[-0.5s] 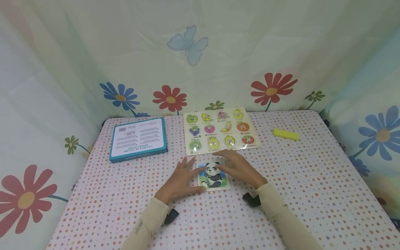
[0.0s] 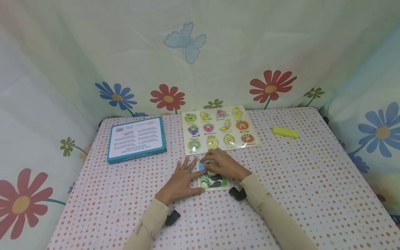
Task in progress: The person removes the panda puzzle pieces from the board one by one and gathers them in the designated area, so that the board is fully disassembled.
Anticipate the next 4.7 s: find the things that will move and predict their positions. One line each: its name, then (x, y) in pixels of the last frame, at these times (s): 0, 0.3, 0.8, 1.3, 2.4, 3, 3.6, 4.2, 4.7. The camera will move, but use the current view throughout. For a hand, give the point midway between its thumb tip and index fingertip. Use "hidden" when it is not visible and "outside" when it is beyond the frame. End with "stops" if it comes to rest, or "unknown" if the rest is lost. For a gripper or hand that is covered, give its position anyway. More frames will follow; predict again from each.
blue sky corner puzzle piece: (202, 167) (202, 167) (202, 167) (203, 166) (203, 167) (204, 165) (231, 158) (237, 162) (236, 162)
right hand: (211, 165) (212, 164) (212, 163) (212, 162) (211, 162) (213, 161) (241, 153) (248, 159) (247, 160)

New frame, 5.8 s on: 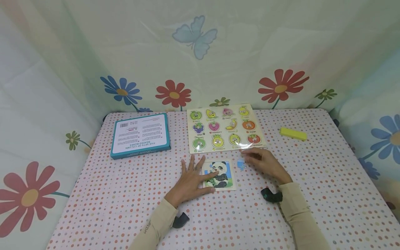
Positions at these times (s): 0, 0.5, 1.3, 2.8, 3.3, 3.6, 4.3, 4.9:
right hand: (252, 156) (230, 157) (221, 167) (222, 165) (225, 164) (225, 165) (226, 165) (225, 160)

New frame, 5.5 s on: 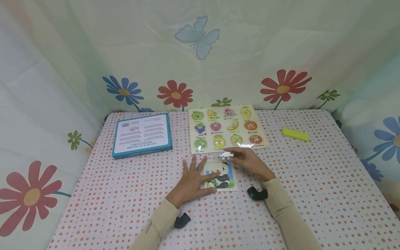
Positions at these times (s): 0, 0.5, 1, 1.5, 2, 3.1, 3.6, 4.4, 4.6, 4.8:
white panda head puzzle piece: (226, 155) (239, 153) (248, 156) (255, 159) (256, 161) stops
right hand: (234, 154) (247, 154) (258, 156) (264, 159) (266, 161) (267, 163) stops

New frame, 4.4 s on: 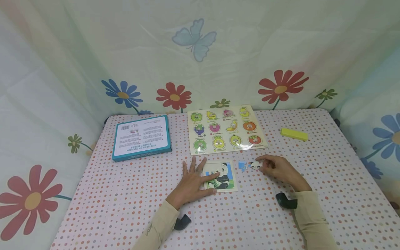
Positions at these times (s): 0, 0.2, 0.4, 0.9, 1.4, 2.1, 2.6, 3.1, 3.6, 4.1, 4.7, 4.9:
right hand: (267, 165) (267, 164) (267, 164) (262, 156) (242, 158) (233, 168) (233, 170) (233, 170) (232, 170) (232, 170) (235, 166) (235, 166)

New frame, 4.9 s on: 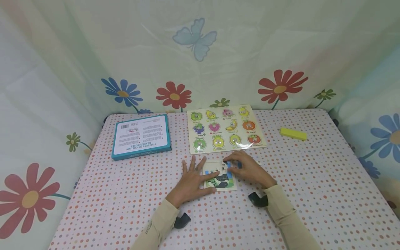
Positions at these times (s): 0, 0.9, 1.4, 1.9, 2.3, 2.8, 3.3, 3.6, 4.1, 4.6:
panda ear and sky corner puzzle piece: (227, 165) (226, 166) (227, 163) (235, 159) (246, 156) (260, 157) (268, 160) (268, 162) stops
right hand: (234, 166) (235, 166) (236, 162) (244, 157) (256, 155) (271, 155) (278, 158) (278, 160) stops

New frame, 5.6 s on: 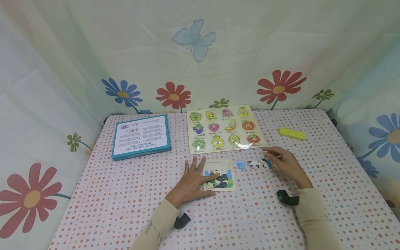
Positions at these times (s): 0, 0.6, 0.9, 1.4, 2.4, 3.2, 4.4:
right hand: (273, 151) (223, 162) (217, 166) (217, 168) (218, 167) stops

